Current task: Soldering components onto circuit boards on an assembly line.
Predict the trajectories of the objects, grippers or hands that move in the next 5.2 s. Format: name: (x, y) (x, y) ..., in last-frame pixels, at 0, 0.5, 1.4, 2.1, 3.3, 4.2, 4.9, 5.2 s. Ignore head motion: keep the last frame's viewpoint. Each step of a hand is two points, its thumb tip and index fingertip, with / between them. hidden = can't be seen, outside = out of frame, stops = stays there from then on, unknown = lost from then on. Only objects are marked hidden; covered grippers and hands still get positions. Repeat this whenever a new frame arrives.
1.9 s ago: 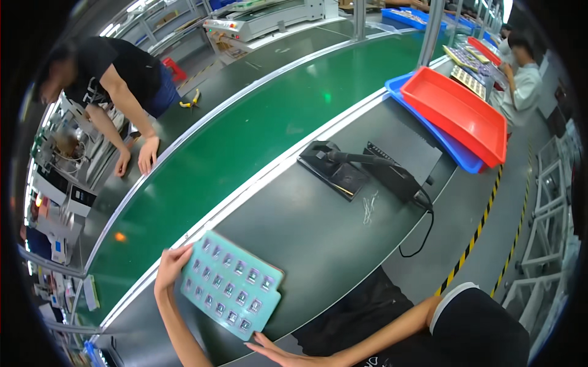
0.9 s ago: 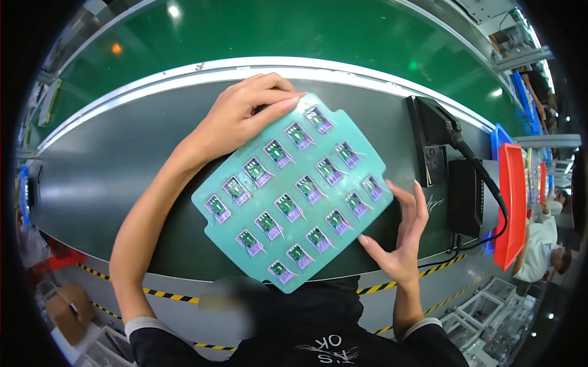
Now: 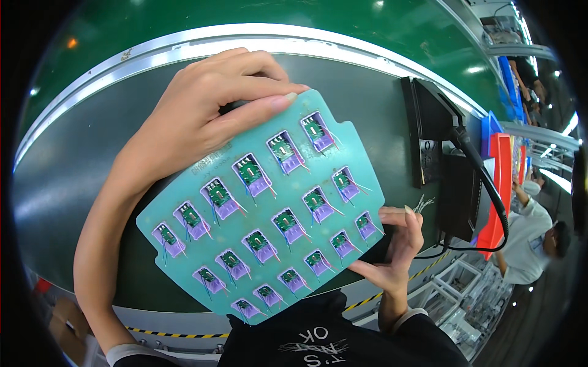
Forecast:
teal jig cover plate: (271, 213) (273, 210) (274, 212) (272, 210) (261, 211) (260, 206) (263, 209) (255, 209)
cream tray of circuit boards: (274, 225) (275, 223) (275, 223) (268, 223) (272, 221) (270, 215) (271, 220) (259, 219)
black soldering iron: (469, 151) (469, 151) (469, 151) (469, 151) (469, 151) (469, 151) (469, 152) (504, 193)
left hand: (277, 109)/(293, 96) (284, 101)/(291, 91) (287, 96)/(295, 83) (285, 92)/(298, 80) (277, 100)/(279, 94) (277, 97)/(283, 92) (308, 96)/(327, 95) (266, 97)/(280, 99)
right hand: (337, 260)/(404, 208) (338, 260)/(405, 189) (344, 261)/(387, 190) (342, 265)/(386, 184) (331, 263)/(372, 195) (453, 195)/(482, 178) (496, 172)/(488, 164) (533, 235)/(520, 222)

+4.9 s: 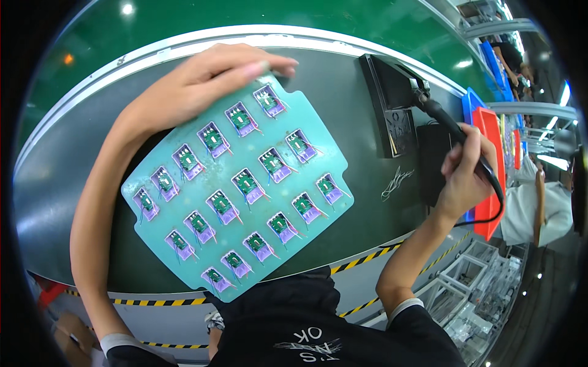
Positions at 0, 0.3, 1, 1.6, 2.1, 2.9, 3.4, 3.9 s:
cream tray of circuit boards: (237, 195) (228, 196) (235, 206) (237, 200) (234, 200) stops
black soldering iron: (443, 117) (488, 150) (389, 152) (360, 168) (339, 161) stops
left hand: (260, 76)/(283, 77) (227, 83)/(244, 86) (247, 103)/(263, 108) (237, 96)/(251, 101) (229, 97)/(246, 98) (222, 101)/(239, 99) stops
right hand: (476, 132)/(466, 127) (530, 191)/(513, 180) (485, 190)/(471, 202) (434, 206)/(424, 201) (416, 197)/(411, 189) (413, 200)/(409, 189) (406, 195)/(407, 185) (423, 230)/(404, 192)

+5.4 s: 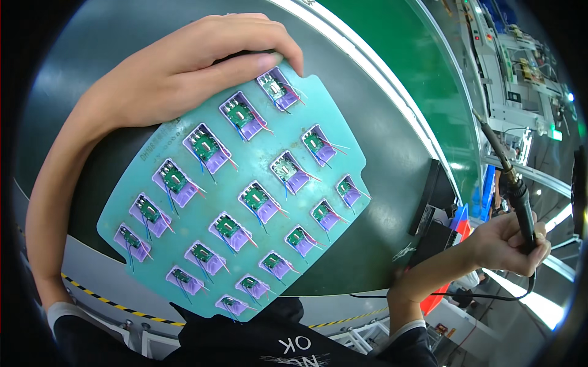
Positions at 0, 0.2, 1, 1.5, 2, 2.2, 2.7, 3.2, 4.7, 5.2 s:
teal jig cover plate: (241, 200) (239, 202) (232, 192) (242, 186) (251, 192) (254, 193) (262, 194) (244, 194) stops
cream tray of circuit boards: (246, 211) (243, 211) (231, 195) (239, 190) (250, 195) (252, 195) (260, 196) (244, 194) stops
black soldering iron: (517, 193) (516, 199) (485, 210) (421, 230) (432, 217) (426, 230) (413, 232) (438, 224) (376, 269) (391, 271)
left hand: (262, 67)/(275, 73) (258, 62)/(270, 68) (244, 54)/(260, 62) (239, 57)/(256, 65) (263, 67)/(283, 72) unknown
right hand: (544, 247)/(528, 243) (543, 254)/(526, 255) (525, 268)/(514, 258) (479, 255)/(464, 252) (486, 238)/(474, 236) (480, 257)/(470, 248) (466, 271)/(456, 260) (486, 266)/(475, 255) (430, 338)/(416, 292) (441, 314)/(432, 296)

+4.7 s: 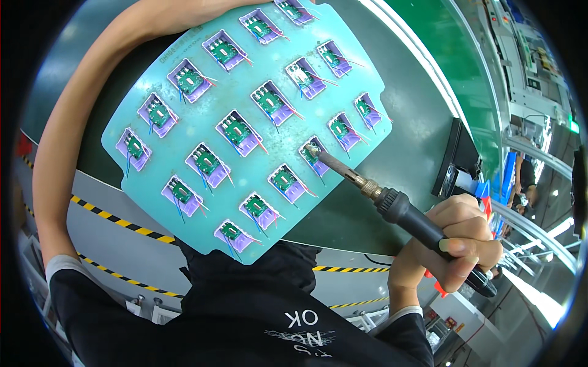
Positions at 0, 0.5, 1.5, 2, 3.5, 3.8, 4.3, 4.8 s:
teal jig cover plate: (253, 127) (256, 126) (248, 125) (251, 123) (230, 114) (226, 110) (235, 111) (243, 116)
cream tray of circuit boards: (253, 127) (256, 126) (248, 125) (251, 123) (228, 114) (224, 109) (233, 110) (240, 116)
black soldering iron: (400, 209) (416, 216) (402, 216) (397, 208) (493, 164) (491, 161) (484, 156) (493, 165)
right hand: (466, 298)/(446, 242) (475, 271)/(463, 249) (461, 273)/(455, 250) (459, 278)/(448, 246) (528, 206)/(516, 201) (525, 201)/(515, 191) (521, 196)/(509, 188) (525, 190)/(508, 199)

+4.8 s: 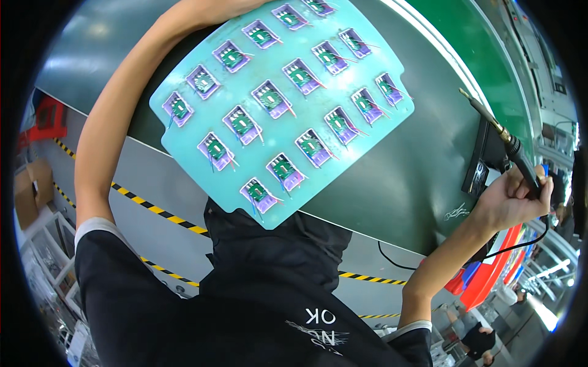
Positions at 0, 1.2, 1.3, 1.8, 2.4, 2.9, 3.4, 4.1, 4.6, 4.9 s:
teal jig cover plate: (280, 99) (290, 102) (287, 103) (301, 110) (295, 112) (294, 113) (305, 121) (310, 122) (300, 119) (302, 115)
cream tray of circuit boards: (277, 99) (290, 104) (288, 106) (306, 111) (297, 118) (297, 120) (311, 129) (316, 130) (305, 129) (306, 125)
black soldering iron: (517, 158) (516, 154) (515, 153) (521, 154) (514, 159) (515, 160) (517, 166) (518, 166) (514, 166) (512, 177)
left hand: outside outside outside outside outside outside outside/(337, 1) outside/(339, 2) outside/(329, 3) outside/(337, 3)
right hand: (549, 182)/(533, 193) (549, 182)/(536, 182) (549, 181)/(536, 182) (552, 178)/(538, 190) (544, 179)/(532, 187) (545, 180)/(532, 185) (546, 183)/(532, 194) (546, 184)/(532, 189) (547, 183)/(533, 190) (546, 194)/(533, 201)

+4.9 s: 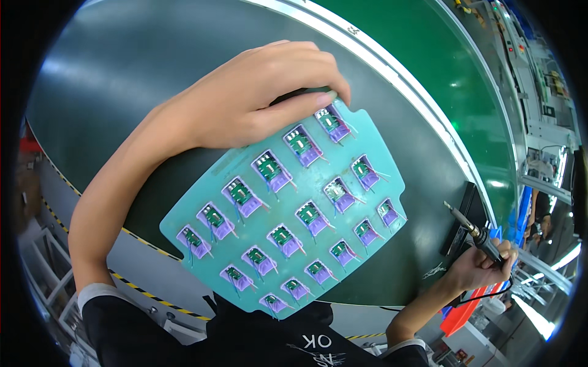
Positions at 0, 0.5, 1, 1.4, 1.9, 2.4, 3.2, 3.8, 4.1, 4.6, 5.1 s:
teal jig cover plate: (292, 213) (285, 220) (274, 204) (271, 196) (258, 191) (253, 177) outside (437, 29) (436, 31) (471, 45) hidden
cream tray of circuit boards: (296, 224) (287, 233) (273, 208) (270, 199) (259, 197) (270, 196) (388, 3) (497, 85) (513, 111) stops
black soldering iron: (483, 241) (482, 244) (473, 229) (481, 227) (484, 230) (495, 242) (507, 310) (495, 321) (490, 329) (493, 337) (495, 338)
left hand: (319, 99)/(334, 99) (302, 105)/(324, 102) (297, 88)/(316, 87) (74, 190)/(95, 154) (170, 251)/(150, 205) (147, 212)/(167, 187) outside (423, 35)/(428, 59) (422, 37)/(414, 62) (497, 67)/(469, 76) unknown
right hand: (514, 257)/(500, 263) (510, 260)/(497, 264) (510, 252)/(498, 255) (513, 248)/(502, 251) (514, 251)/(504, 252) (513, 255)/(502, 256) (521, 314)/(508, 317) (512, 323)/(500, 327) (511, 328)/(497, 333) (511, 334)/(497, 338) (514, 334)/(499, 338)

